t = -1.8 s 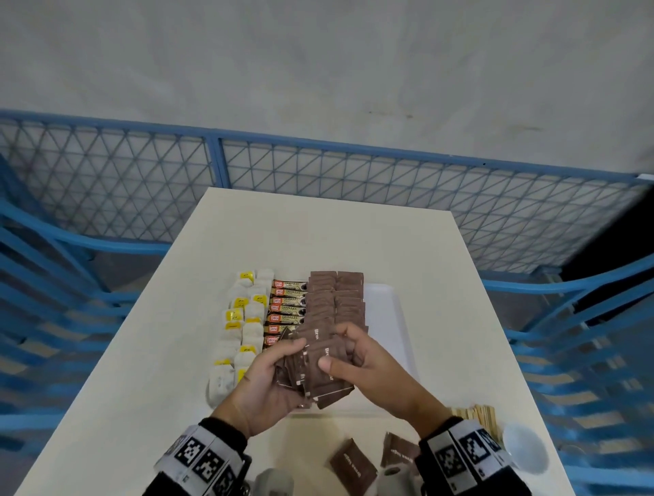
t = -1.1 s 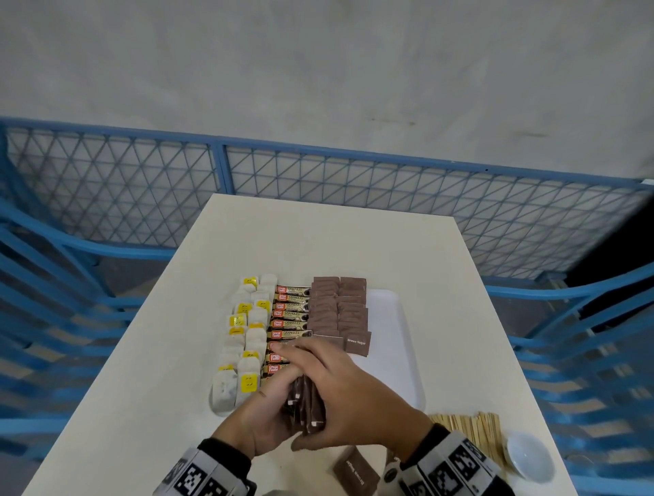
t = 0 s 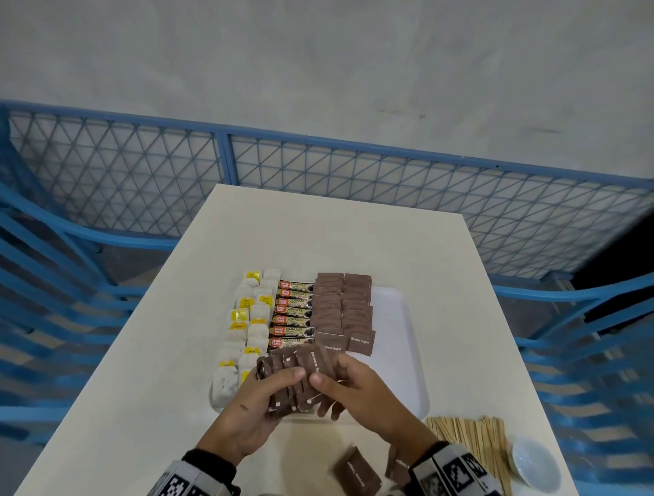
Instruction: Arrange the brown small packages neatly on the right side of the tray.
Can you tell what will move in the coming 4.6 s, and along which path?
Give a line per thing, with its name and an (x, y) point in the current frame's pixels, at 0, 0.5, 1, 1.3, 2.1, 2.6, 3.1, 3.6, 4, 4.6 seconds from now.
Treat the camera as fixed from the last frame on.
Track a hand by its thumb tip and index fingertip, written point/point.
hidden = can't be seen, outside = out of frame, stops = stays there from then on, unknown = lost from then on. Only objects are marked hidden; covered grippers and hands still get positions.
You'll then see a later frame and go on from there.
stack of brown sugar packets: (295, 378) (271, 386) (270, 380) (271, 381) (279, 383) (271, 380) (273, 380) (277, 381) (269, 384) (263, 383)
brown sugar packet: (319, 365) (354, 361) (360, 345) (358, 345) (357, 344) hidden hidden hidden hidden hidden
brown sugar packet: hidden hidden hidden hidden (314, 365) (364, 356) (358, 352) (357, 351) hidden hidden
brown sugar packet: hidden hidden hidden hidden hidden hidden hidden hidden (300, 353) (332, 359)
left hand: (308, 371)/(317, 357) (281, 385)/(290, 363) (276, 375)/(285, 357) (279, 375)/(287, 356) (288, 373)/(297, 358) (279, 369)/(286, 354) (281, 369)/(286, 357) (295, 369)/(297, 353) (287, 375)/(289, 360) (272, 375)/(278, 358)
right hand: (311, 377)/(317, 376) (361, 372)/(355, 371) (365, 351)/(371, 345) (364, 345)/(372, 330) (308, 378)/(305, 366) (372, 358)/(374, 353) (363, 352)/(376, 342) (296, 365)/(301, 374) (305, 365)/(310, 359) (335, 361)/(343, 353)

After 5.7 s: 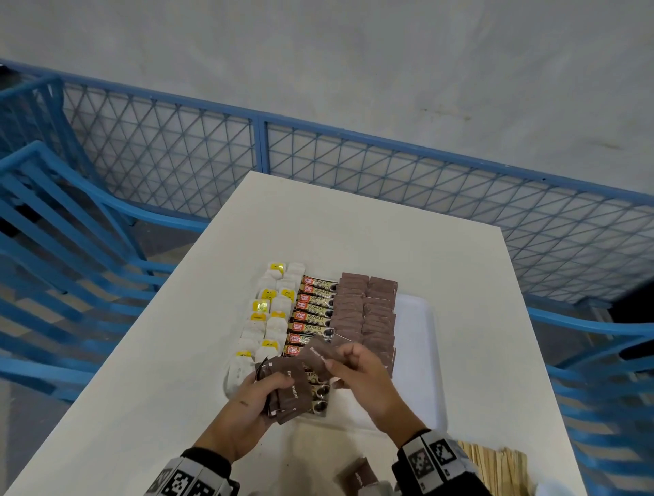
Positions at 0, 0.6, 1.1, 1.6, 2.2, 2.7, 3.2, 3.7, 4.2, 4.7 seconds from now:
stack of brown sugar packets: (285, 388) (287, 386) (291, 385) (289, 388) (298, 388) (302, 389) (292, 388) (293, 385) (295, 384) (285, 384)
brown sugar packet: (320, 357) (350, 368) (346, 369) (347, 370) (349, 370) (349, 370) hidden hidden hidden hidden
brown sugar packet: hidden hidden hidden (316, 363) (380, 373) (378, 370) hidden hidden hidden hidden
brown sugar packet: hidden hidden hidden hidden hidden hidden (324, 358) (348, 382) stops
left hand: (299, 387)/(304, 367) (299, 380)/(302, 362) (302, 379)/(306, 362) (298, 380)/(309, 366) (309, 386)/(311, 366) (318, 387)/(315, 363) (306, 388)/(308, 367) (300, 382)/(302, 361) stops
right hand: (327, 365)/(331, 361) (355, 371)/(360, 367) (348, 362)/(361, 362) (317, 377)/(321, 372) (387, 377)/(392, 377) (372, 365)/(385, 360) (324, 371)/(330, 367) (356, 387)/(362, 382) (345, 375)/(359, 381) (329, 386)/(326, 380)

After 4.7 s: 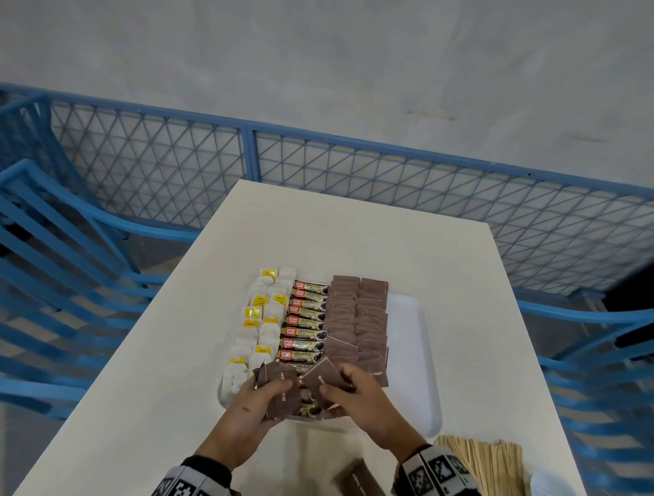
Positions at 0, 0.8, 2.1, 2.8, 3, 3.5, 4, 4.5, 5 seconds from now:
stack of brown sugar packets: (278, 389) (291, 389) (285, 389) (285, 390) (290, 392) (283, 392) (286, 394) (293, 394) (301, 393)
brown sugar packet: (326, 381) (373, 383) hidden (372, 383) (372, 383) hidden hidden hidden hidden
brown sugar packet: hidden hidden hidden hidden hidden (321, 383) (379, 391) (370, 387) hidden
left hand: (293, 384)/(299, 369) (307, 398)/(305, 371) (299, 387)/(303, 365) (296, 386)/(302, 366) (308, 391)/(311, 368) (304, 381)/(309, 373) (295, 393)/(302, 379) (312, 403)/(311, 373) (319, 392)/(320, 376)
right hand: (321, 388)/(319, 382) (375, 386)/(394, 370) (337, 391)/(358, 390) (372, 385)/(392, 373) (364, 375)/(384, 364) (326, 390)/(325, 384) (379, 400)/(391, 399) (372, 396)/(389, 387) (321, 387)/(311, 356)

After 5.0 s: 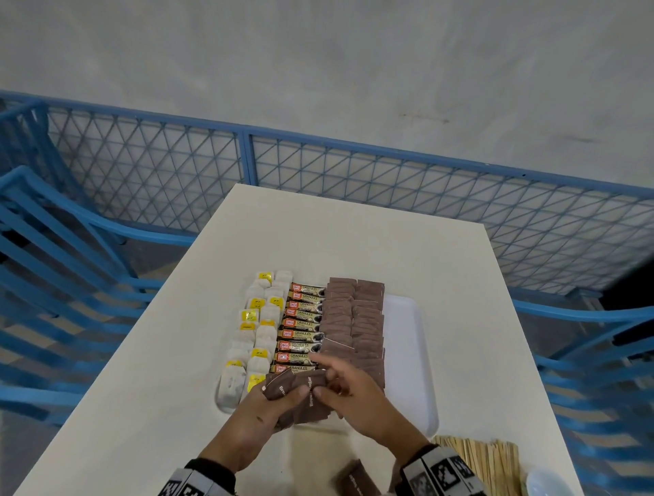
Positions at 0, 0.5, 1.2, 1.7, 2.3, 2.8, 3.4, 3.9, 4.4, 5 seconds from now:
stack of brown sugar packets: (296, 395) (296, 396) (336, 400) (337, 401) hidden hidden hidden hidden hidden hidden
brown sugar packet: (356, 480) (356, 480) (356, 480) (356, 480) (356, 480) (359, 493) (340, 457) (373, 482) outside outside
brown sugar packet: (409, 481) (409, 481) (409, 481) (409, 481) (409, 481) (409, 481) (409, 481) (405, 484) outside hidden
brown sugar packet: hidden hidden hidden hidden (350, 384) (384, 397) (369, 409) stops
left hand: (314, 393)/(316, 377) (308, 400)/(306, 388) (336, 396)/(334, 390) (318, 352)/(334, 364) (341, 386)/(349, 386) (347, 485)/(360, 449) (337, 468)/(327, 458) outside/(383, 477) outside outside
right hand: (317, 388)/(307, 357) (382, 394)/(382, 381) (368, 399)/(374, 380) (358, 379)/(365, 371) (351, 393)/(356, 382) (385, 404)/(382, 394) (379, 405)/(390, 396) (398, 485)/(405, 452) outside/(395, 494) outside/(386, 493)

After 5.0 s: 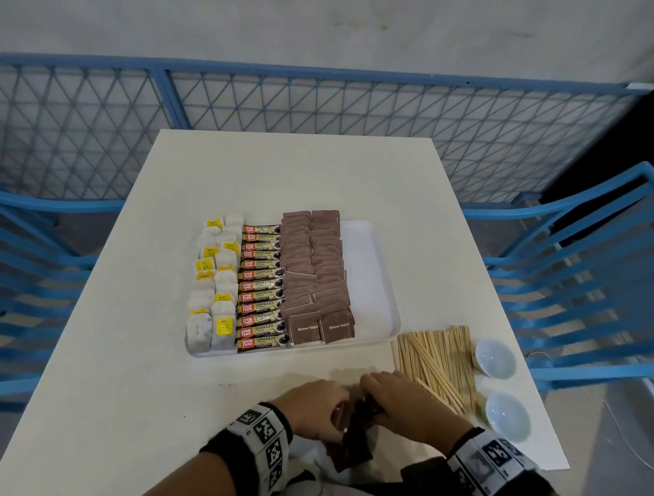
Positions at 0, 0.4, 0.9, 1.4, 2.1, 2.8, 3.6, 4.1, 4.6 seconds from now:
brown sugar packet: (341, 414) (303, 380) (249, 348) (258, 342) hidden hidden hidden hidden hidden
bunch of brown sugar packets: (355, 435) (348, 433) (337, 446) (332, 361) (270, 328) (210, 329) (202, 332) (227, 334) (232, 337)
left hand: (346, 430)/(343, 409) (306, 376)/(305, 372) (255, 344)/(267, 327) (271, 334)/(278, 322) (277, 310)/(297, 301) (228, 328)/(236, 306) (223, 339)/(229, 306) (247, 341)/(251, 302) (247, 319)/(258, 304)
right hand: (366, 406)/(360, 387) (357, 433)/(339, 387) (343, 450)/(324, 410) (324, 366)/(330, 338) (259, 324)/(277, 288) (320, 309)/(309, 302) (310, 330)/(313, 319) (252, 330)/(254, 311) (265, 333)/(265, 326)

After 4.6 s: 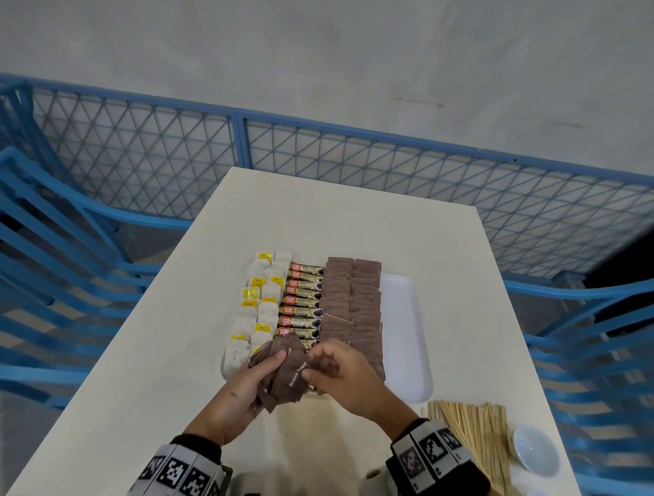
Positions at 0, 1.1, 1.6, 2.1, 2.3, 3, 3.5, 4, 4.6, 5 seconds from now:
bunch of brown sugar packets: (279, 370) (268, 363) (273, 365) (283, 369) (279, 368) (283, 370) (298, 375) (284, 374) (286, 371) (296, 374)
brown sugar packet: (296, 374) (335, 377) stops
brown sugar packet: hidden hidden hidden hidden (310, 368) (370, 380) (369, 380) (368, 380) hidden hidden
brown sugar packet: hidden hidden hidden hidden hidden hidden hidden (365, 350) (367, 380) hidden
left hand: (292, 355)/(302, 341) (276, 355)/(288, 342) (288, 360)/(289, 341) (303, 363)/(305, 345) (293, 357)/(301, 345) (293, 359)/(307, 355) (311, 372)/(320, 358) (296, 373)/(313, 356) (300, 368)/(307, 353) (317, 379)/(314, 364)
right hand: (304, 373)/(307, 365) (331, 385)/(340, 360) (328, 380)/(334, 354) (301, 368)/(309, 356) (315, 367)/(321, 358) (369, 382)/(392, 388) (339, 353)/(337, 360) (371, 357)/(371, 354) (368, 390)/(387, 368) (326, 359)/(323, 352)

